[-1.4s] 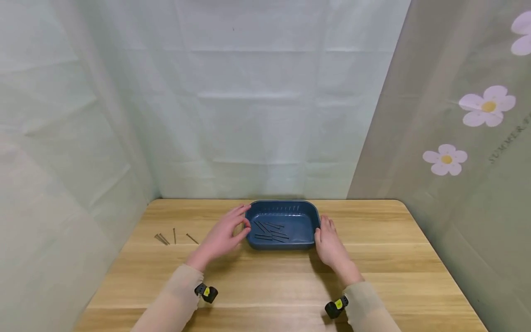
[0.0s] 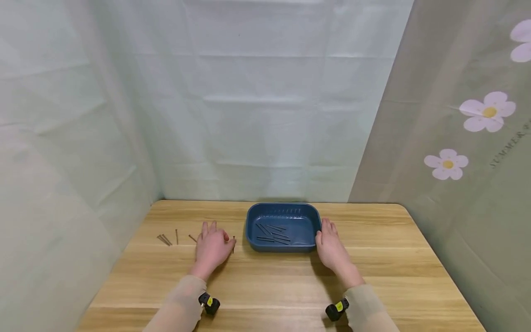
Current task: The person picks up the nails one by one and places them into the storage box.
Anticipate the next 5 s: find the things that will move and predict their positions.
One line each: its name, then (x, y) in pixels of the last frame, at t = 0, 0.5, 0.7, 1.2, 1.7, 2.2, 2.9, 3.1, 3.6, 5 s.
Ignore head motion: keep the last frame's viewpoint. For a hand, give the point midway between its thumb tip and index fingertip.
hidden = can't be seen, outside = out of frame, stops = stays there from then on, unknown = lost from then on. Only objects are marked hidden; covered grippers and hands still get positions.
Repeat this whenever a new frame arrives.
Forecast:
thin dark metal nail: (234, 243) (233, 241) (233, 241) (233, 242) (233, 227) (252, 222) hidden hidden hidden hidden
left hand: (221, 243) (221, 247) (219, 248) (222, 250) (223, 233) (240, 227) (263, 229) (267, 229) (269, 227) (261, 222)

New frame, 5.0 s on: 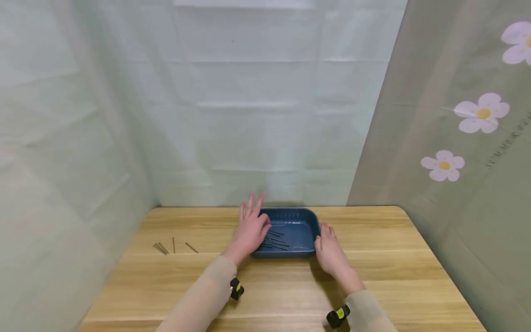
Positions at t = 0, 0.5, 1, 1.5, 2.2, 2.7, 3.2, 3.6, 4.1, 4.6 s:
left hand: (259, 228) (235, 237) (191, 245) (172, 255) (181, 250) (180, 249) (179, 252) stops

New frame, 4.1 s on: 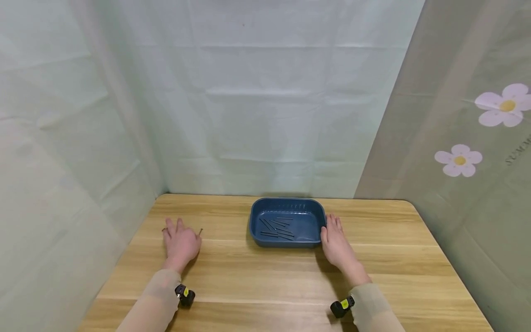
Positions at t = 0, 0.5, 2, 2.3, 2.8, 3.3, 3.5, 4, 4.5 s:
thin dark metal nail: (200, 232) (200, 233) (203, 233) (206, 233) (227, 226) (253, 220) (265, 220) (283, 226) (291, 228)
left hand: (184, 242) (185, 243) (190, 245) (193, 244) (213, 234) (241, 227) (253, 228) (271, 231) (278, 231)

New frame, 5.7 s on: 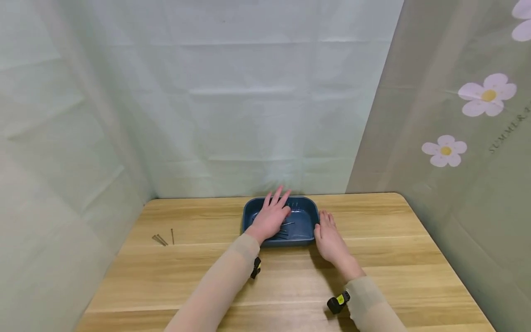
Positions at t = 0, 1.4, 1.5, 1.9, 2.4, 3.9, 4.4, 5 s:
left hand: (275, 218) (261, 214) (257, 212) (229, 216) (178, 228) (160, 238) stops

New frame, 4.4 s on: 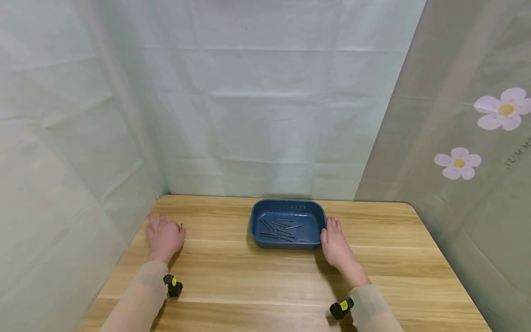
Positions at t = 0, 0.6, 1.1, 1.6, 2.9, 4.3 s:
thin dark metal nail: (181, 228) (188, 228) (188, 229) (188, 228) (204, 222) (235, 218)
left hand: (171, 233) (173, 233) (174, 235) (175, 236) (190, 228) (222, 224)

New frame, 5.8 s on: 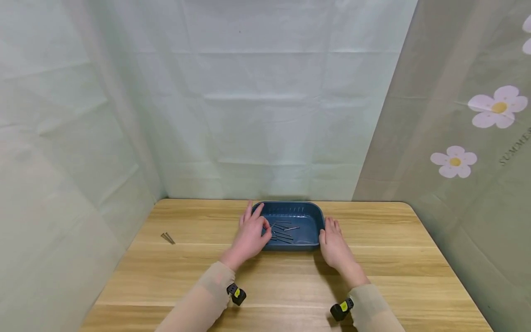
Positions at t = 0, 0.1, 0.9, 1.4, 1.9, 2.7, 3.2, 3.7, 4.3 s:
thin dark metal nail: (271, 227) (275, 227) (295, 228) (299, 229) stops
left hand: (260, 233) (262, 234) (282, 232) (286, 231) (285, 231) (286, 226) (283, 225) (285, 226) (277, 226)

